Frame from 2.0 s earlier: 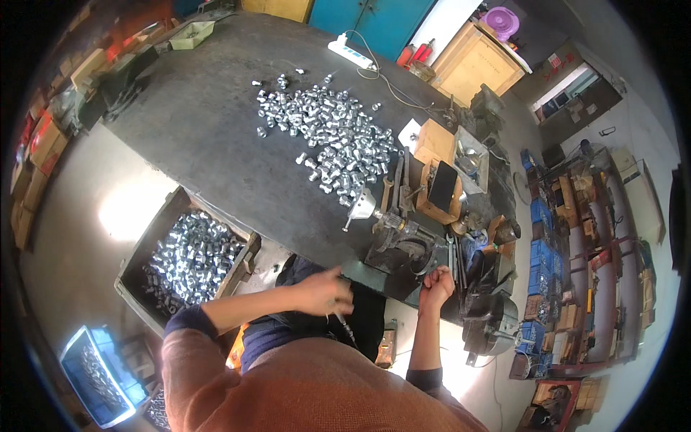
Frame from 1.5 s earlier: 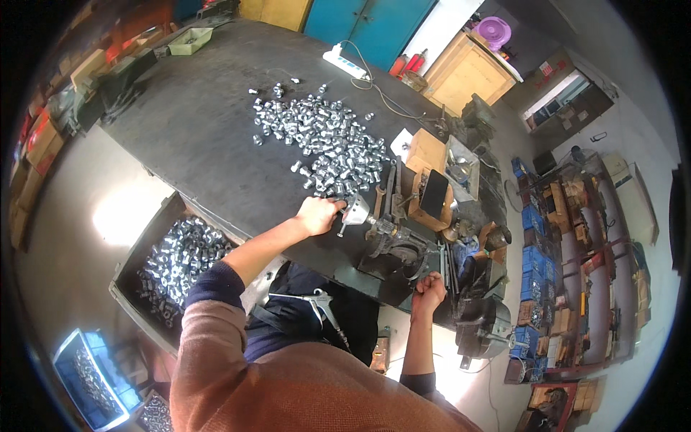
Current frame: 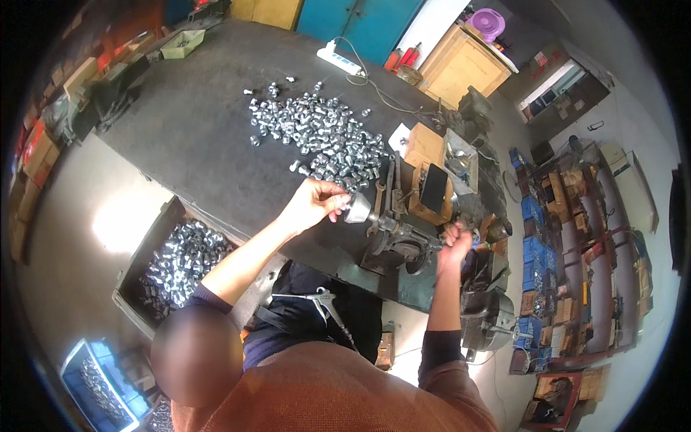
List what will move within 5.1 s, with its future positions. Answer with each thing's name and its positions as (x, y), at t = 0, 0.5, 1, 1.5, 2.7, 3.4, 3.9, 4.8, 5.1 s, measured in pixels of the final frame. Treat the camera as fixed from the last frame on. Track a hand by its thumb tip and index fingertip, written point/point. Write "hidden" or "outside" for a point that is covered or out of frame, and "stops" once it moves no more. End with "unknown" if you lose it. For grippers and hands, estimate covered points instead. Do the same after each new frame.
crank handle of hand-cranked threading machine: (448, 239) (425, 280) (425, 280) (423, 281) (446, 236) (437, 260) (425, 274) (433, 281) (430, 279)
small metal elbow fitting: (344, 203) (345, 203) (339, 204) (346, 203) (322, 195) hidden hidden hidden hidden
small metal elbow fitting: hidden hidden hidden hidden hidden (321, 198) (319, 199) (347, 203) (345, 205)
left hand: (348, 199)/(349, 202) (341, 205)/(346, 194) (345, 192)/(345, 196) (350, 202)/(350, 199) (322, 192)/(324, 191) (319, 213)/(316, 197) (321, 203)/(321, 197) (349, 201)/(354, 202) (346, 201)/(351, 206)
right hand: (460, 227)/(458, 228) (477, 267)/(474, 262) (493, 427)/(468, 430) (441, 279)/(437, 269) (458, 228)/(454, 224) (439, 253)/(436, 251) (437, 266)/(434, 263) (447, 274)/(444, 274) (444, 270)/(439, 270)

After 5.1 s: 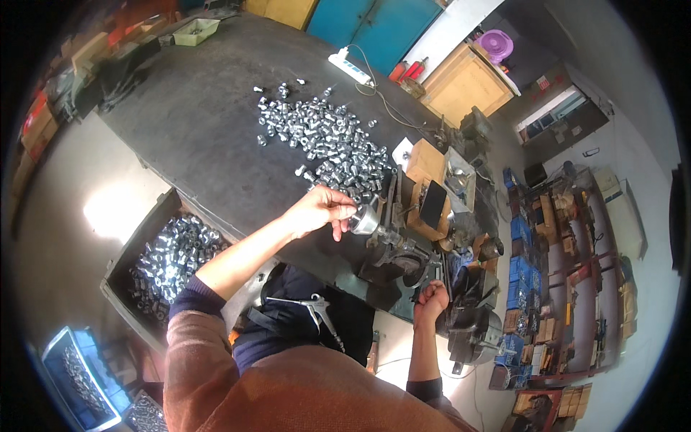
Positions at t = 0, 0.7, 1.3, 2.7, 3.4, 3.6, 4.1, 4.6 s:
crank handle of hand-cranked threading machine: (424, 292) (445, 285) (450, 272) (428, 297) (420, 296) (428, 274) (419, 285) (419, 288)
small metal elbow fitting: (352, 214) (351, 213) (352, 212) (347, 204) (221, 237) hidden hidden hidden
small metal elbow fitting: hidden hidden hidden hidden hidden (316, 181) (308, 183) (351, 212)
left hand: (354, 210)/(357, 216) (313, 195)/(318, 203) (357, 204)/(355, 210) (353, 200)/(348, 204) (227, 244)/(222, 233) (308, 192)/(309, 184) (308, 193)/(303, 184) (350, 210)/(353, 207)
right hand: (438, 283)/(433, 283) (462, 278)/(457, 276) (467, 262)/(463, 261) (445, 284)/(440, 287) (435, 286)/(432, 285) (429, 271)/(428, 269) (429, 278)/(427, 277) (432, 281)/(429, 279)

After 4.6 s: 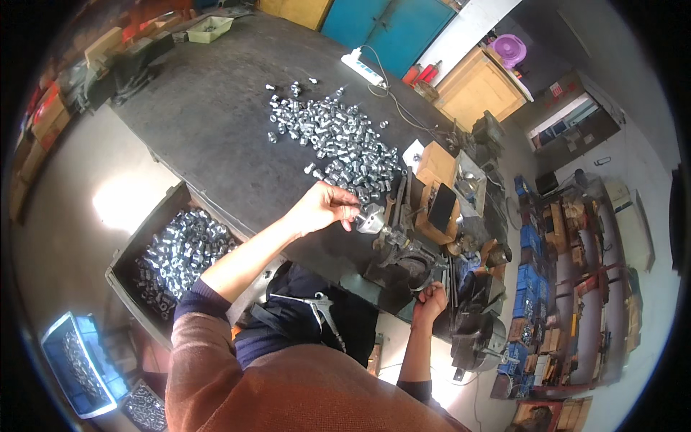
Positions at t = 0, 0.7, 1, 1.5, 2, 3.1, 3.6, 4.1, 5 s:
crank handle of hand-cranked threading machine: (424, 293) (439, 298) (440, 299) (441, 300) (451, 289) (452, 257) (452, 257) (434, 275) (452, 286)
right hand: (437, 285)/(434, 283) (455, 291)/(451, 289) (457, 290)/(453, 288) (457, 290)/(453, 288) (465, 284)/(459, 281) (464, 246)/(460, 242) (465, 246)/(460, 242) (437, 265)/(431, 263) (471, 275)/(465, 271)

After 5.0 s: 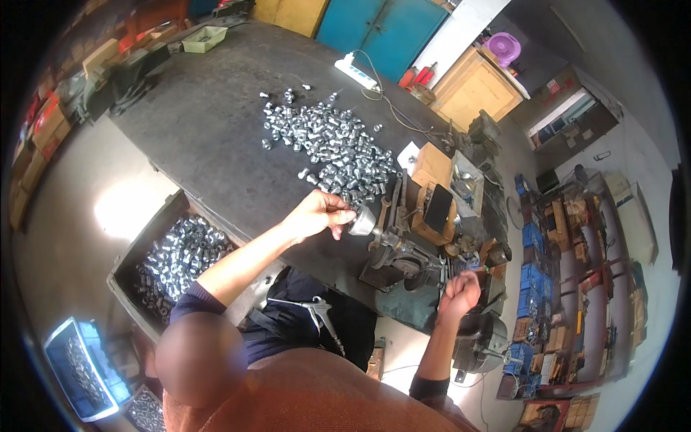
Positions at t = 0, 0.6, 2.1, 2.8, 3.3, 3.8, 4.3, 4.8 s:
crank handle of hand-cranked threading machine: (450, 287) (453, 276) (420, 295) (422, 295) (429, 306) (457, 269) (431, 282) (443, 262)
small metal elbow fitting: (303, 173) (303, 173) (309, 166) (351, 214) stops
left hand: (354, 214)/(351, 220) (343, 198)/(332, 216) (302, 180)/(307, 173) (351, 214)/(354, 214) stops
right hand: (469, 275)/(463, 272) (471, 269)/(465, 265) (433, 288)/(430, 285) (435, 289)/(432, 286) (444, 295)/(440, 294) (473, 258)/(468, 256) (436, 273)/(432, 269) (446, 254)/(441, 251)

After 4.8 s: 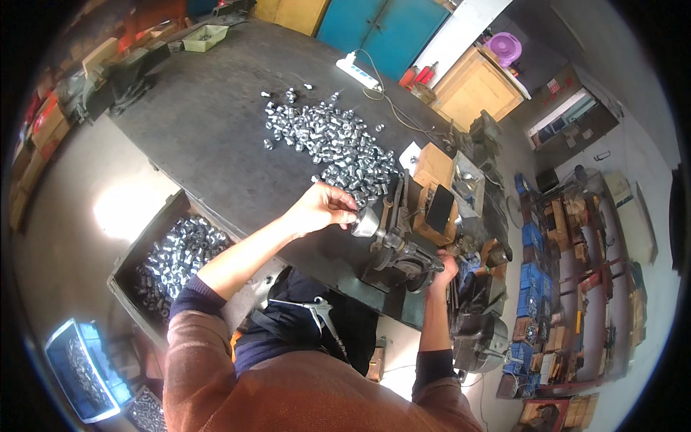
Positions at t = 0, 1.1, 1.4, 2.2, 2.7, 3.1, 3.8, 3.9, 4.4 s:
crank handle of hand-cranked threading machine: (443, 262) (448, 291) (423, 300) (421, 294) (423, 293) (436, 303) (440, 273) (433, 280) (451, 260)
small metal elbow fitting: hidden hidden hidden (325, 208) (351, 216) stops
left hand: (353, 218)/(356, 212) (194, 252)/(190, 247) (307, 191)/(299, 188) (321, 218)/(322, 203) (350, 222)/(355, 212) stops
right hand: (446, 254)/(441, 251) (470, 280)/(463, 276) (437, 289)/(434, 287) (434, 286)/(431, 283) (436, 287)/(432, 285) (452, 294)/(448, 292) (441, 263)/(434, 258) (437, 269)/(429, 265) (464, 251)/(459, 247)

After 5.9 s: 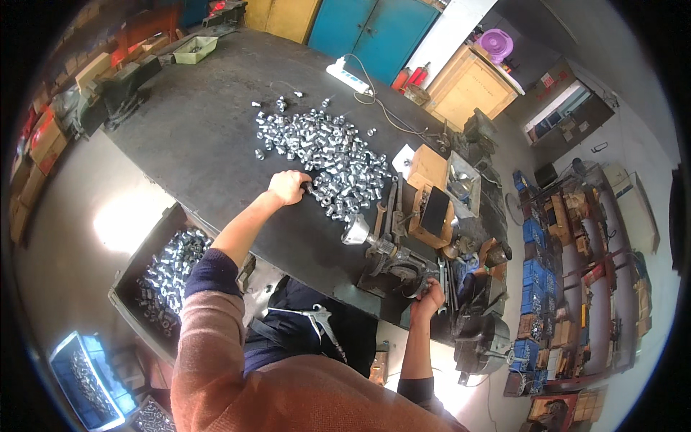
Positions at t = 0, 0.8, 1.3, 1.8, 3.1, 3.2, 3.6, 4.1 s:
crank handle of hand-cranked threading machine: (425, 289) (424, 297) (424, 306) (428, 308) (441, 258) (431, 263) (423, 306) (436, 272)
small metal elbow fitting: (307, 184) (327, 218) (347, 223) (343, 222) (330, 221) (328, 219) (342, 227) (347, 224)
left hand: (301, 191)/(306, 183) (321, 217)/(324, 213) (344, 225)/(348, 221) (346, 216)/(347, 222) (337, 222)/(342, 216) (336, 220)/(340, 215) (347, 225)/(350, 223) (350, 219)/(350, 219)
right hand: (432, 283)/(429, 280) (434, 288)/(431, 285) (436, 296)/(434, 293) (441, 297)/(436, 295) (448, 252)/(446, 247) (439, 255)/(435, 251) (435, 298)/(431, 296) (438, 264)/(434, 261)

